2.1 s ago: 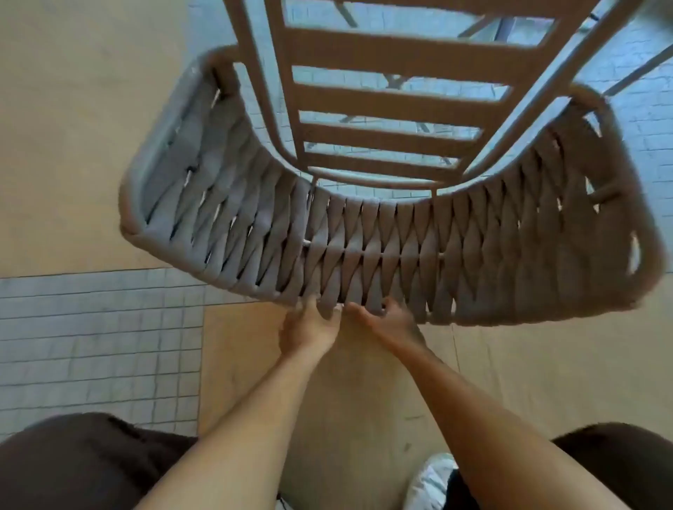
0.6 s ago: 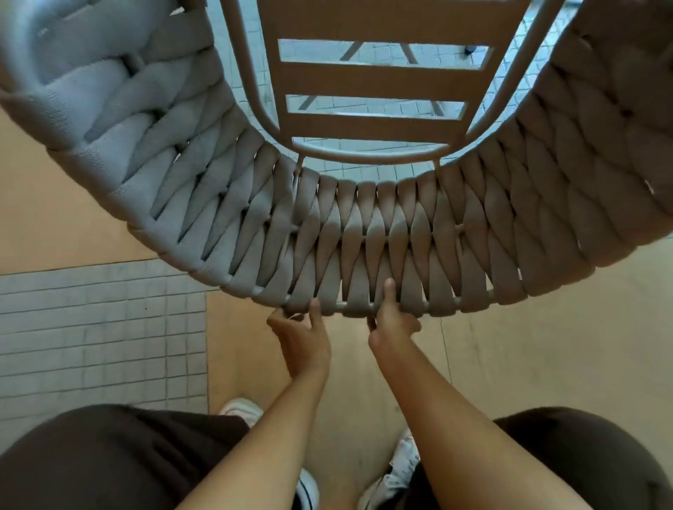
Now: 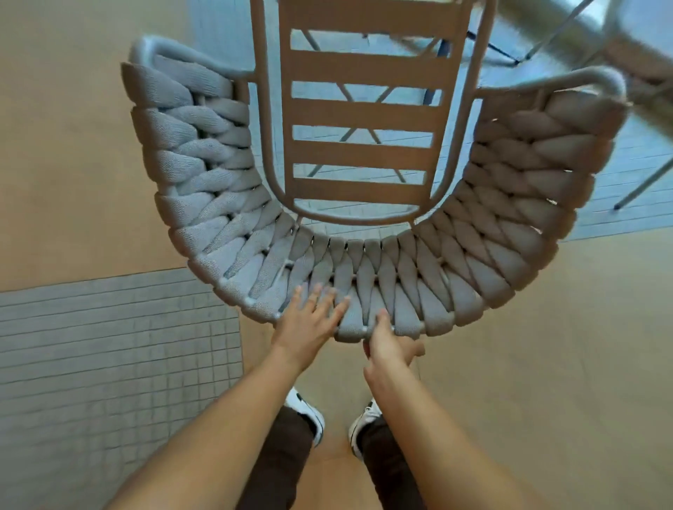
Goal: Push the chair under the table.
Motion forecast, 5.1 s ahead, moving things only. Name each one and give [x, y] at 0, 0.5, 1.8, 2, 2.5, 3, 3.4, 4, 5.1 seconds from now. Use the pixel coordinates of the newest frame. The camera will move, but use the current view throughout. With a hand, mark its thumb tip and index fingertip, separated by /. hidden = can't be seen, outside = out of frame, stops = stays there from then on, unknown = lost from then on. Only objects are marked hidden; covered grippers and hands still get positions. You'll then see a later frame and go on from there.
woven gray chair with slatted seat: [360, 184] [352, 156] [370, 96] [373, 84] [386, 55] [399, 30] [414, 12] outside [420, 1]
left hand: [318, 327]/[345, 290] [283, 269]/[323, 249] [290, 113]/[303, 105] [297, 95]/[306, 90] [308, 44]/[318, 45] [330, 2]/[339, 1] outside outside outside
right hand: [381, 311]/[402, 337] [320, 280]/[384, 225] [319, 125]/[352, 130] [325, 106]/[357, 112] [333, 57]/[365, 68] [351, 13]/[381, 32] outside/[395, 1] outside outside/[461, 15]

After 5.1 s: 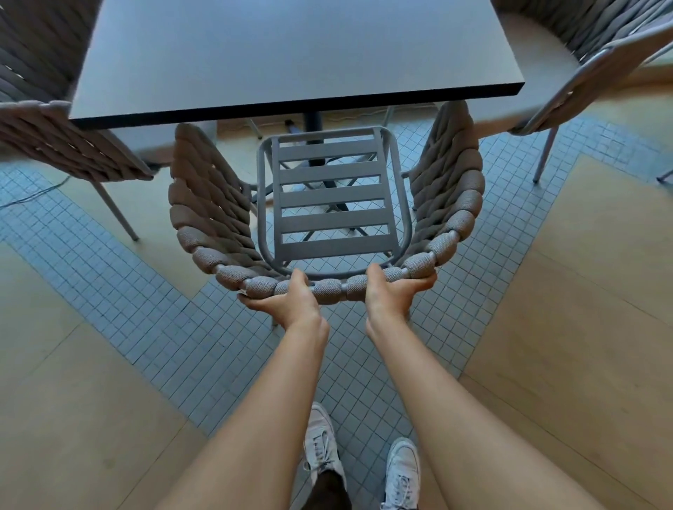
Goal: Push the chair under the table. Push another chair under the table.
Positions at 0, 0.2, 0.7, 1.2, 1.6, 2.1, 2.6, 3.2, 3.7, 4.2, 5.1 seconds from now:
woven gray chair with slatted seat: [332, 221] [333, 218] [318, 201] stops
woven gray chair with cushioned seat: [547, 68] [547, 68] [547, 68] [547, 68] [547, 68] [547, 68] [547, 68] [547, 68] [547, 68] [547, 68] [532, 40]
left hand: [303, 275]/[248, 289] [298, 272]/[273, 286] [411, 313]/[388, 306] [605, 254]/[538, 238] outside/[655, 185] outside outside outside outside outside outside/[656, 28]
right hand: [372, 270]/[430, 269] [370, 268]/[430, 270] [426, 296]/[451, 284] outside outside outside outside outside outside outside outside/[667, 15]

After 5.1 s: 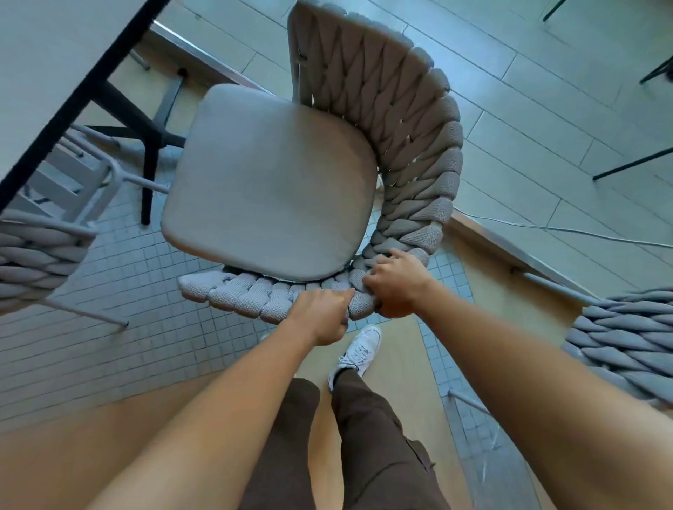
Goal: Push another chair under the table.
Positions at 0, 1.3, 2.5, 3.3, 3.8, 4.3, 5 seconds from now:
woven gray chair with cushioned seat: [305, 189] [268, 169] [274, 173] [247, 171] [257, 184] stops
left hand: [340, 317]/[348, 291] [324, 290]/[309, 251] [362, 253]/[344, 229] [334, 241]/[312, 227] [325, 268]/[314, 247] [355, 252]/[324, 222] [348, 255]/[333, 235]
right hand: [375, 299]/[375, 287] [350, 261]/[345, 233] [379, 232]/[382, 217] [338, 228]/[343, 209] [344, 253]/[350, 234] [374, 212]/[362, 198] [382, 212]/[382, 192]

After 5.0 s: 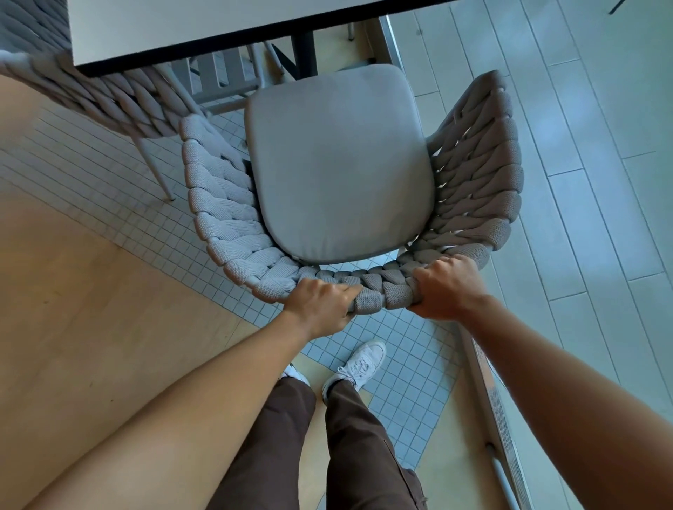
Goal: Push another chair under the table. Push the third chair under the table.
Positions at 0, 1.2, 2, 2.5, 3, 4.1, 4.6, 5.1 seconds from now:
woven gray chair with cushioned seat: [345, 191] [352, 194] [354, 181] [354, 181] [354, 181] [354, 181] hidden hidden
left hand: [353, 312]/[357, 285] [332, 309]/[341, 279] [196, 251]/[190, 202] outside outside outside outside outside
right hand: [413, 305]/[428, 290] [418, 301]/[422, 282] [215, 247]/[268, 182] outside/[10, 140] outside outside outside outside

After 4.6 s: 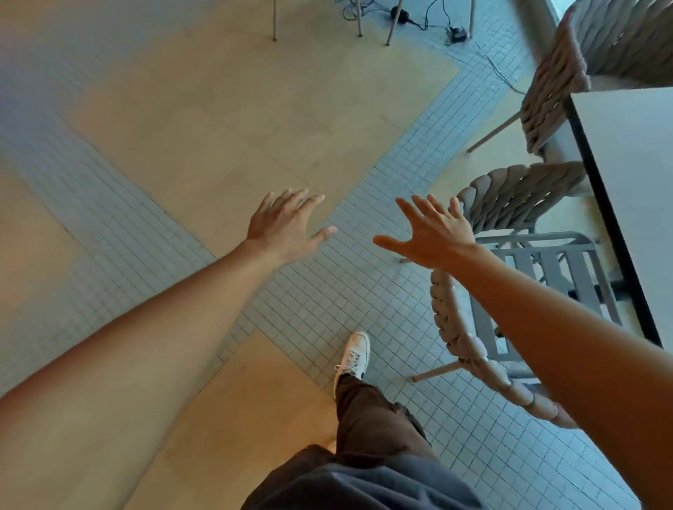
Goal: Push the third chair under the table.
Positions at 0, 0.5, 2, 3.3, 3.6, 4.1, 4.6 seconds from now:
woven gray chair with cushioned seat: [605, 74] [605, 74] [605, 74] [635, 57] [633, 67] [634, 73] [627, 83]
left hand: [333, 228]/[317, 193] [372, 119]/[364, 95] outside [575, 6]/[609, 11] [583, 6]/[594, 21] [594, 12]/[597, 11] [581, 20]/[585, 25]
right hand: [377, 238]/[399, 194] [401, 131]/[426, 107] outside/[571, 4] [565, 10]/[593, 28] [565, 16]/[581, 29] [575, 22]/[576, 38] [559, 33]/[566, 41]

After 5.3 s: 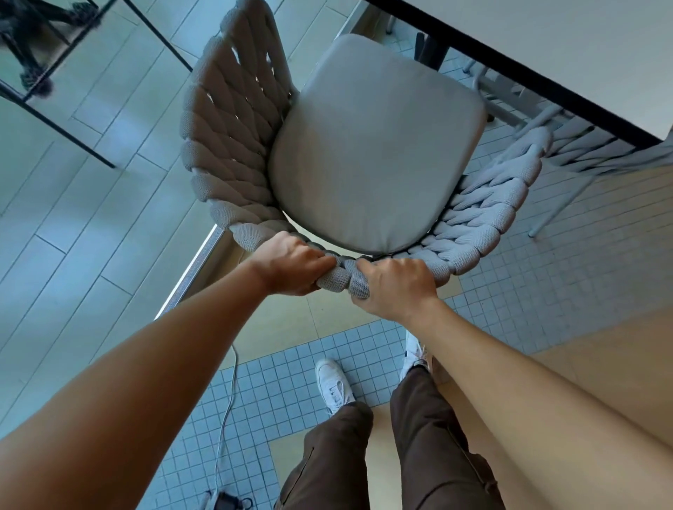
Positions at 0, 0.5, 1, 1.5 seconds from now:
woven gray chair with cushioned seat: [360, 163] [358, 150] [364, 153] [384, 151]
left hand: [323, 275]/[317, 265] [321, 254]/[315, 244] [331, 255]/[327, 244] [366, 284]/[341, 241]
right hand: [351, 295]/[363, 268] [347, 274]/[357, 251] [356, 274]/[369, 253] [381, 281]/[375, 253]

